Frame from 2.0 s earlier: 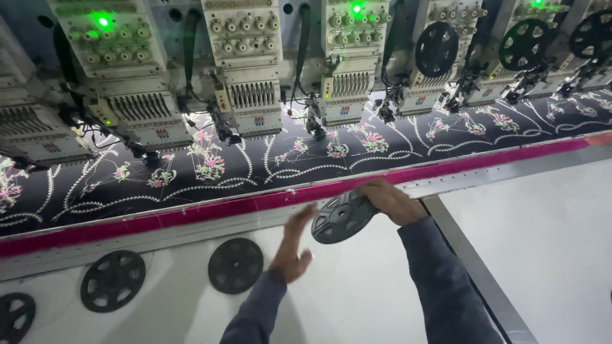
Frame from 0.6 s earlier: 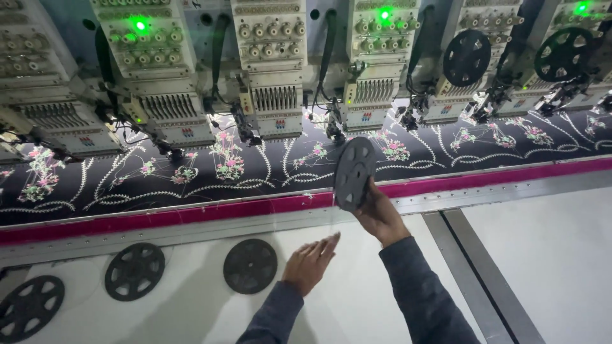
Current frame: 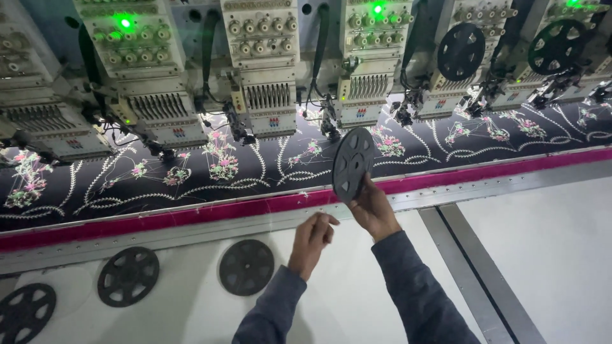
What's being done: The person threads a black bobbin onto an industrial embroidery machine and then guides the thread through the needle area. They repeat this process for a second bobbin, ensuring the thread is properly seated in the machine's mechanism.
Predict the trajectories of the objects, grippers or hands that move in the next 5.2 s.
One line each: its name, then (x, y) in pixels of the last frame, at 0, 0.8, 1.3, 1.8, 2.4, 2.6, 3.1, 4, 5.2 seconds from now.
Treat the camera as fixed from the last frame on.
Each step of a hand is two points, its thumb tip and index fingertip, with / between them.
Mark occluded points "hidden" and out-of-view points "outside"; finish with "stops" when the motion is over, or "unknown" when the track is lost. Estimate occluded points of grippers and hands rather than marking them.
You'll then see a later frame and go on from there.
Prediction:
black spoked bobbin reel: (353, 165) (334, 125) (331, 79) (336, 55) (348, 54) (351, 63) (352, 57) stops
thin shiny thread strand: hidden hidden hidden hidden hidden hidden hidden (368, 101) (348, 130)
left hand: (326, 217)/(339, 224) (335, 130)/(337, 140) (328, 78)/(326, 82) (348, 53)/(336, 59) (342, 62)/(338, 54) (347, 61)/(341, 53) (350, 60)/(343, 57) (373, 95)/(370, 98) (348, 129)/(347, 128)
right hand: (365, 167)/(352, 167) (342, 126)/(347, 129) (342, 64)/(347, 64) (341, 61)/(341, 56) (344, 59)/(350, 44) (343, 52)/(350, 45) (360, 29)/(353, 39) (376, 57)/(379, 52) (348, 136)/(344, 135)

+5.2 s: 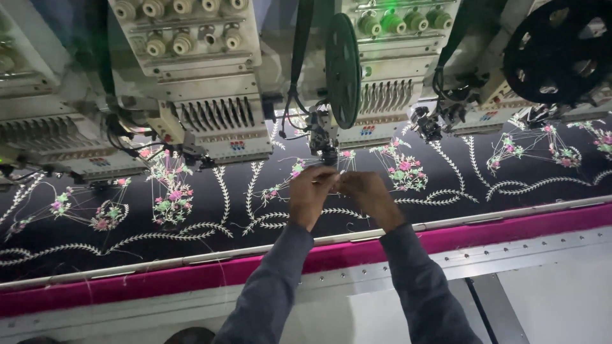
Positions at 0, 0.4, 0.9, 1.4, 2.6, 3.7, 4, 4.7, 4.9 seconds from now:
thin shiny thread strand: (339, 174) (330, 161) (325, 151) (317, 166) (314, 160) (310, 160) (311, 159) (312, 154) (311, 154)
left hand: (339, 176)/(338, 172) (325, 178)/(325, 174) (312, 176)/(313, 173) (308, 171)/(309, 167) (305, 158)/(305, 155) (310, 162)/(308, 158) (308, 162)/(306, 158) (307, 151)/(304, 150) (306, 150)/(303, 149)
right hand: (340, 183)/(335, 179) (322, 153)/(331, 153) (301, 131)/(312, 151) (321, 149)/(320, 151) (319, 163)/(318, 163) (310, 165)/(309, 165) (311, 166)/(313, 165) (321, 159)/(318, 160) (322, 160)/(318, 161)

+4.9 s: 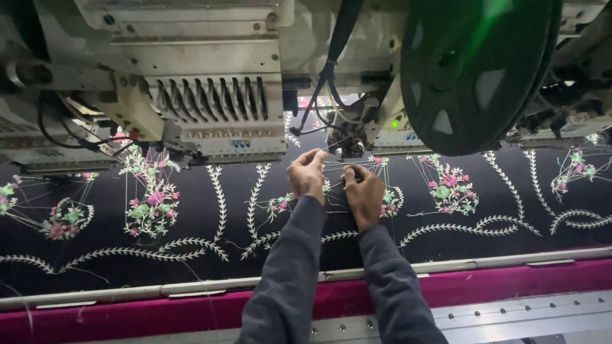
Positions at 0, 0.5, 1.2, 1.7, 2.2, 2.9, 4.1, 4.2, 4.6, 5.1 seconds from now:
right hand: (348, 170)/(343, 169) (349, 169)/(342, 168) (349, 169)/(342, 168) (349, 169)/(342, 168) (349, 169)/(342, 168) (348, 169)/(342, 169) (337, 159)/(339, 160) stops

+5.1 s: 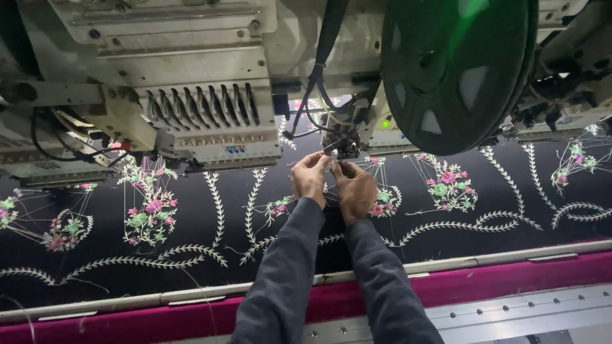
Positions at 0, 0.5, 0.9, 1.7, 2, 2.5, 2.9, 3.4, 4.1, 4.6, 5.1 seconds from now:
thin shiny thread strand: (332, 156) (333, 155) (334, 154) (333, 154) (333, 154) (333, 154) (333, 155) (334, 156) (338, 154) (343, 159) (346, 155)
left hand: (330, 155)/(325, 154) (333, 157)/(330, 154) (335, 157)/(333, 153) (331, 157)/(330, 154) (333, 157)/(332, 155) (336, 154)/(332, 155) (332, 157)/(330, 154) (334, 156)/(332, 154) (334, 155)/(331, 154) (340, 169)/(333, 173) (342, 172)/(342, 163)
right hand: (332, 161)/(338, 161) (331, 160)/(336, 161) (332, 160)/(335, 161) (331, 160)/(334, 161) (332, 162)/(334, 162) (332, 160)/(334, 161) (332, 161)/(335, 163) (332, 162)/(335, 164) (346, 166)/(346, 154) (348, 168)/(348, 156) (349, 170)/(349, 155)

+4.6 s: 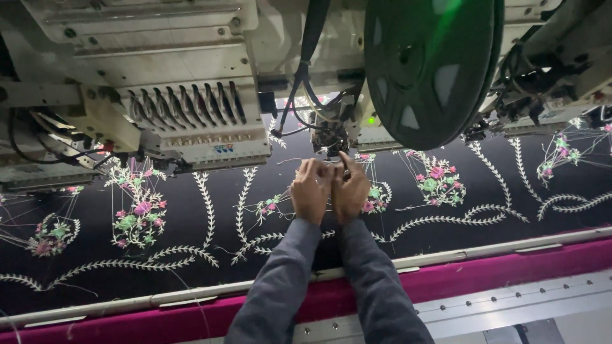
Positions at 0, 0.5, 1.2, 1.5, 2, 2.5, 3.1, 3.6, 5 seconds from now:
left hand: (331, 165)/(324, 170) (334, 169)/(334, 160) (334, 172)/(335, 153) (330, 171)/(334, 153) (332, 174)/(330, 158) (311, 244)/(324, 220) outside outside outside
right hand: (340, 164)/(339, 152) (340, 166)/(340, 152) (345, 166)/(347, 150) (332, 172)/(347, 153) (337, 174)/(344, 167) (326, 218)/(321, 197) outside/(229, 339) outside outside

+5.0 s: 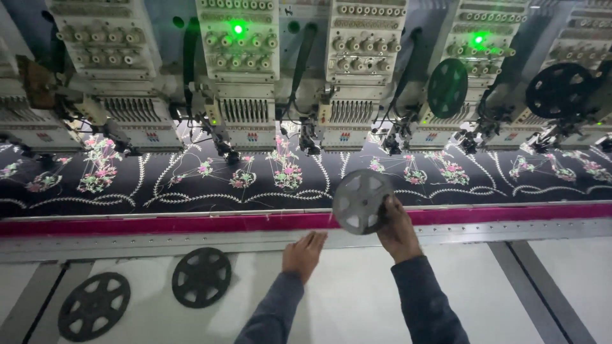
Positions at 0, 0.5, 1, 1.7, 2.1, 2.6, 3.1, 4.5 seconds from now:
black spoked bobbin reel: (363, 202) (354, 185) (324, 173) (301, 103) (308, 86) (315, 82) (325, 84) (325, 86)
left hand: (316, 245)/(324, 235) (340, 258)/(340, 252) (321, 182)/(320, 191) (296, 98)/(291, 100) (307, 82)/(300, 85) (304, 83)/(304, 77) (322, 80)/(319, 77) (313, 98)/(314, 100)
right hand: (387, 196)/(382, 189) (370, 194)/(359, 184) (341, 163)/(339, 171) (319, 86)/(321, 83) (317, 83)/(318, 83) (302, 83)/(317, 66) (330, 56)/(327, 55) (326, 131)/(324, 132)

